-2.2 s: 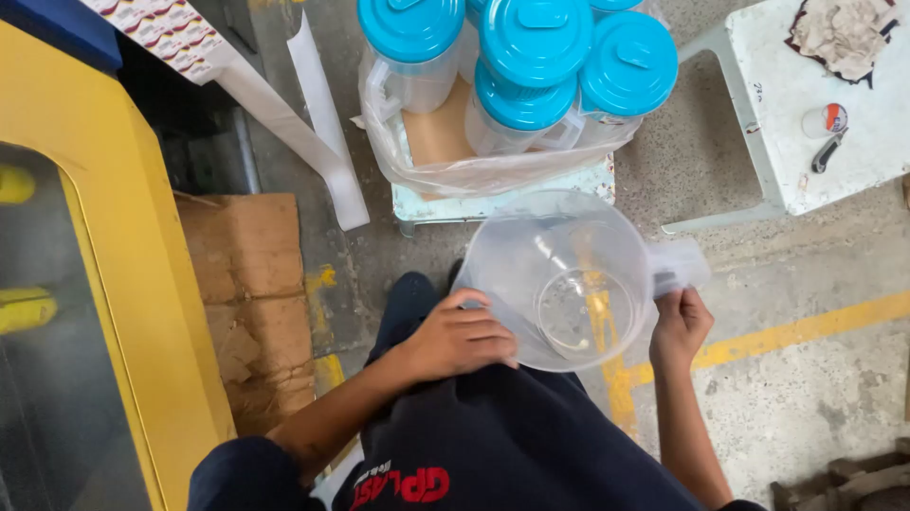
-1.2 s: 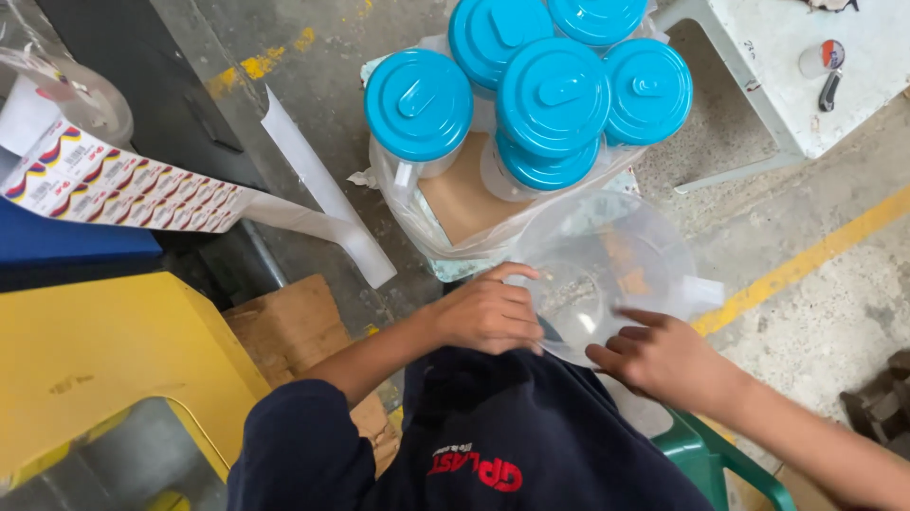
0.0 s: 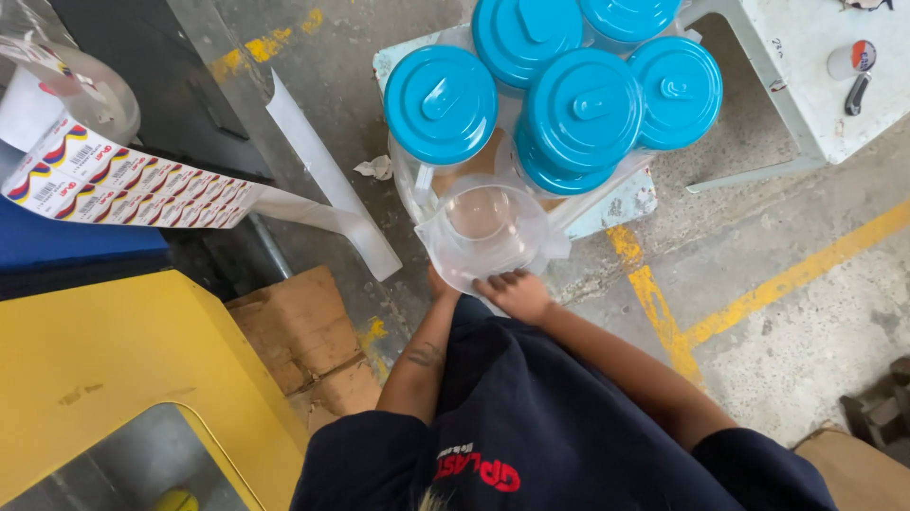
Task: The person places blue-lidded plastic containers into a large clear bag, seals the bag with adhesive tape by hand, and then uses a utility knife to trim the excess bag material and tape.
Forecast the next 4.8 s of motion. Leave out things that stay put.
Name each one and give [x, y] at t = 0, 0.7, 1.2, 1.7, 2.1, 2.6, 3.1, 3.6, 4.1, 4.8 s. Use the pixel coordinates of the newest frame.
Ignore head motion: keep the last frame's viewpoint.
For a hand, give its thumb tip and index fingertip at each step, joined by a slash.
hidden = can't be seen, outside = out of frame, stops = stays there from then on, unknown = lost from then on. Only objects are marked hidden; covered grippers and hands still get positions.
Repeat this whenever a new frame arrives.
clear plastic pitcher: [486, 234] [502, 219] [508, 227] [491, 232] [486, 230] [486, 232] [495, 229] [505, 227] [536, 201] [545, 190]
blue pitcher lid: [584, 109] [584, 109] [587, 113] [505, 220] [503, 217] [502, 218] [508, 217] [507, 220] [527, 202] [538, 191]
blue-lidded pitcher: [563, 170] [563, 170] [563, 170] [563, 170] [563, 170] [563, 170] [563, 170] [563, 170] [605, 134] [692, 134]
large clear plastic bag: [523, 163] [545, 128] stops
left hand: [460, 259]/[434, 235] [475, 272]/[455, 252] [500, 277]/[443, 220] [489, 275]/[450, 217] [486, 280]/[447, 215] [480, 270]/[444, 217] [487, 271]/[439, 229] [508, 277]/[443, 213] [558, 205]/[540, 178] [517, 171]/[506, 166]
right hand: [487, 286]/[478, 282] [472, 275]/[475, 246] [578, 164]/[592, 119] [507, 238]/[492, 203] [503, 236]/[487, 203] [499, 236]/[483, 205] [491, 235]/[478, 208] [485, 240]/[475, 210] [582, 158]/[574, 114] [631, 144]/[620, 94]

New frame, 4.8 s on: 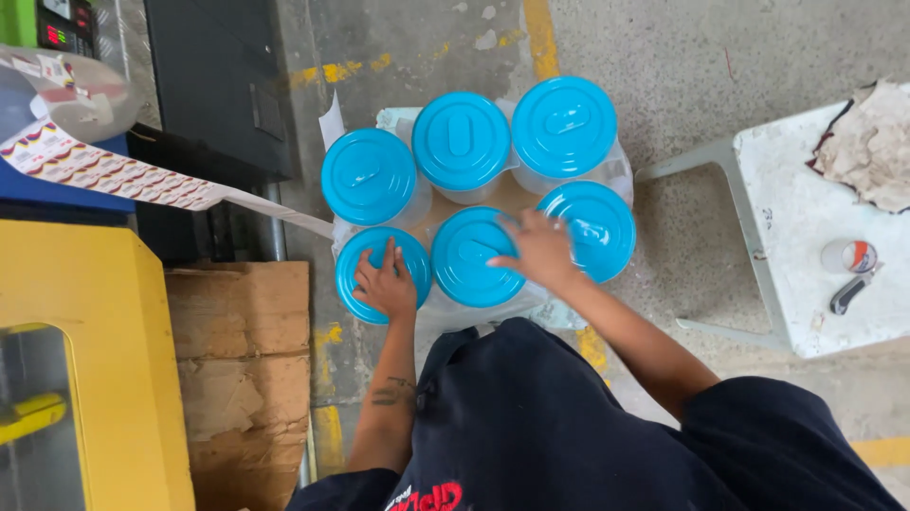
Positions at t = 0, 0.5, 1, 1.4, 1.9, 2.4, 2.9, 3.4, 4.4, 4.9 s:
clear plastic pitcher: [384, 277] [378, 278] [367, 296] stops
blue pitcher lid: [384, 275] [378, 276] [366, 295] stops
blue-lidded pitcher: [587, 231] [576, 230] [540, 262] [540, 262] [540, 262] [540, 262] [540, 262] [540, 262] [540, 262] [565, 300]
large clear plastic bag: [476, 210] [476, 210] [476, 210] [486, 232] [477, 240] [480, 247] [480, 243] [475, 244] [481, 243] [482, 229]
left hand: [397, 251]/[392, 243] [396, 250]/[393, 242] [318, 286]/[306, 292] [345, 287]/[341, 279] [349, 305]/[354, 313] [336, 314]/[323, 318] [317, 214]/[314, 226] [212, 250]/[209, 264] [219, 236]/[218, 222] [384, 332]/[380, 294]
right hand: [490, 264]/[497, 218] [573, 250]/[555, 206] [666, 208]/[657, 217] [635, 204]/[622, 211] [665, 237]/[624, 265] [630, 289]/[656, 278] [642, 209]/[654, 212] [761, 216]/[775, 223] [773, 224]/[775, 202] [571, 317]/[578, 288]

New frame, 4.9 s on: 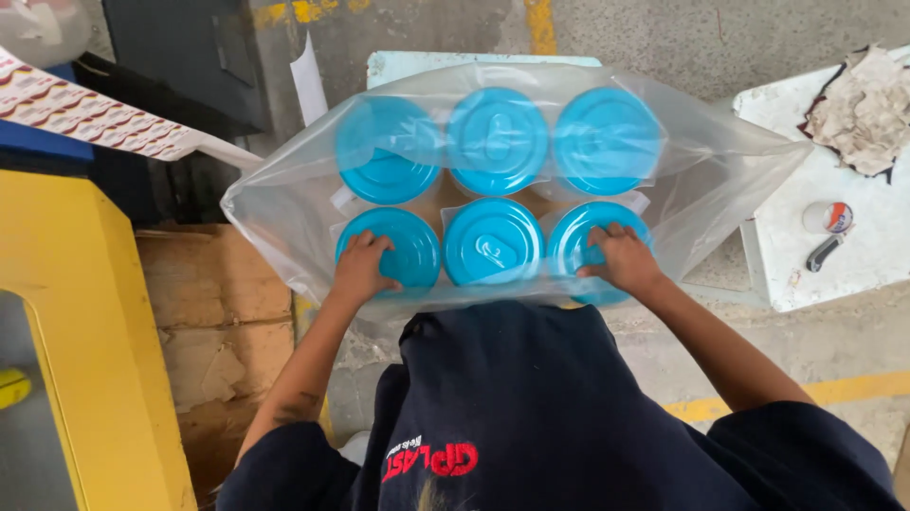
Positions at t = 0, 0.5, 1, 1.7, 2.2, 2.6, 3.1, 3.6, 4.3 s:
left hand: [393, 289]/[389, 251] [398, 278]/[391, 247] [398, 267]/[385, 240] [388, 238]/[366, 202] [193, 184]/[188, 192] [192, 177]/[168, 178] [420, 292]/[407, 284] [407, 274]/[402, 269] [362, 174]/[311, 159]
right hand: [584, 273]/[593, 244] [570, 260]/[576, 218] [482, 270]/[471, 218] [613, 182]/[660, 150] [798, 199]/[807, 194] [846, 137]/[845, 141] [553, 289]/[557, 285] [543, 270]/[549, 263] [609, 177]/[593, 139]

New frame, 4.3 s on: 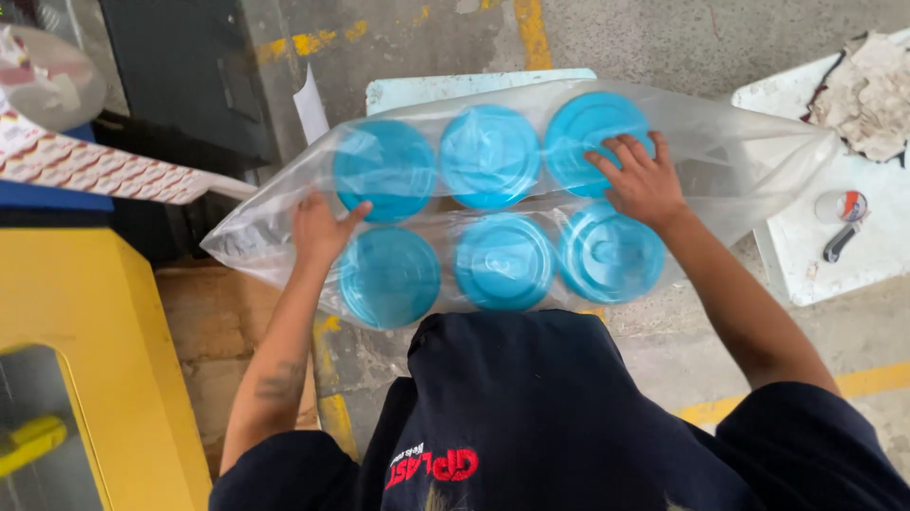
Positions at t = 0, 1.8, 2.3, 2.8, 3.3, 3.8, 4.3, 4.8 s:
roll of clear tape: [840, 206] [827, 202] [799, 258] [702, 472] [599, 436] [565, 400] [474, 254] [371, 140]
black utility knife: [839, 241] [793, 203] [852, 246] [783, 458] [666, 423] [646, 442] [519, 256] [409, 179]
right hand: [611, 189]/[592, 155] [802, 215]/[813, 209] [851, 252]/[828, 270] outside/[750, 494] [642, 471]/[651, 469] [639, 503]/[623, 453] [474, 272]/[498, 280] [357, 144]/[371, 161]

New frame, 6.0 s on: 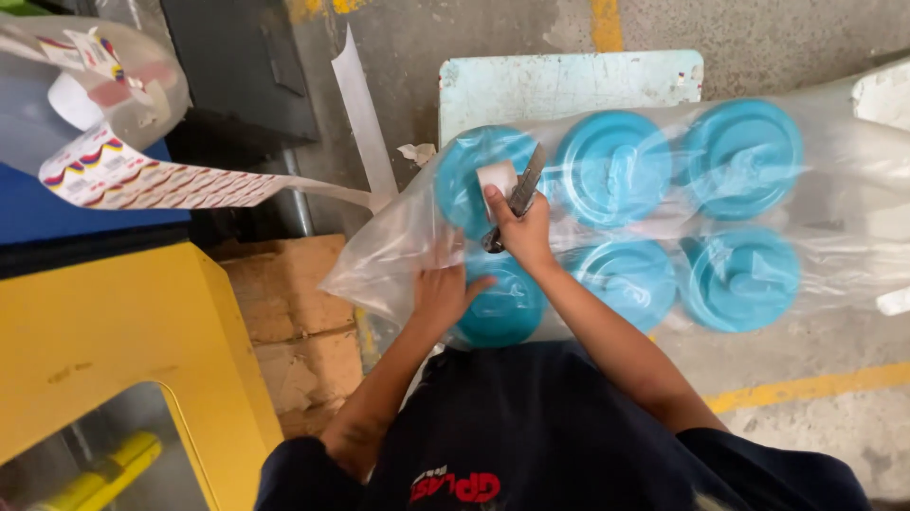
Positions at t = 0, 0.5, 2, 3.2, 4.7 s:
large clear plastic bag: [611, 227] [606, 226] [592, 239] [579, 325] [579, 325]
roll of clear tape: [498, 186] [496, 186] [489, 370] [490, 342] [473, 350]
black utility knife: [516, 199] [517, 208] [499, 390] [501, 342] [486, 369]
left hand: [497, 282]/[458, 240] [501, 257]/[480, 231] [500, 223]/[490, 193] [487, 346]/[507, 335] [479, 329]/[467, 322]
right hand: [487, 189]/[500, 213] [488, 195]/[500, 215] [481, 366]/[484, 396] [479, 342]/[488, 356] [480, 348]/[477, 352]

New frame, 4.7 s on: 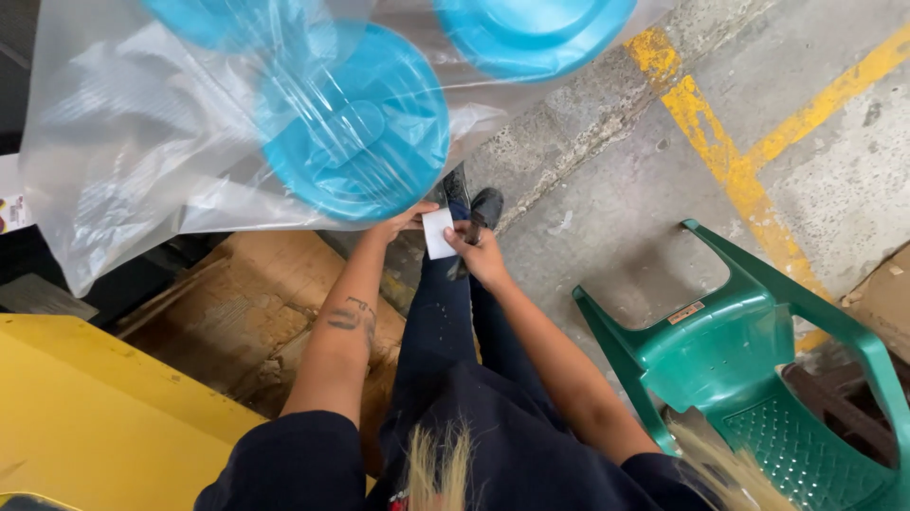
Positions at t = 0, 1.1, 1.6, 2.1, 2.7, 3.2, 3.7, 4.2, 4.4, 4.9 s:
roll of clear tape: [439, 233] [440, 252] [522, 294] [508, 374] outside outside outside outside [778, 238] outside
black utility knife: [468, 244] [536, 304] [555, 399] [532, 416] outside outside outside outside [798, 278] outside
left hand: [443, 204]/[435, 205] [462, 226]/[447, 185] [509, 294]/[491, 252] [511, 383]/[486, 364] outside [222, 390]/[227, 432] [172, 154]/[122, 224] [638, 368]/[626, 362] [691, 217]/[695, 226] [901, 34]/[870, 32]
right hand: [444, 225]/[448, 232] [529, 317]/[544, 302] [529, 376]/[540, 351] [514, 390]/[523, 378] outside outside outside outside [760, 270]/[775, 273] outside

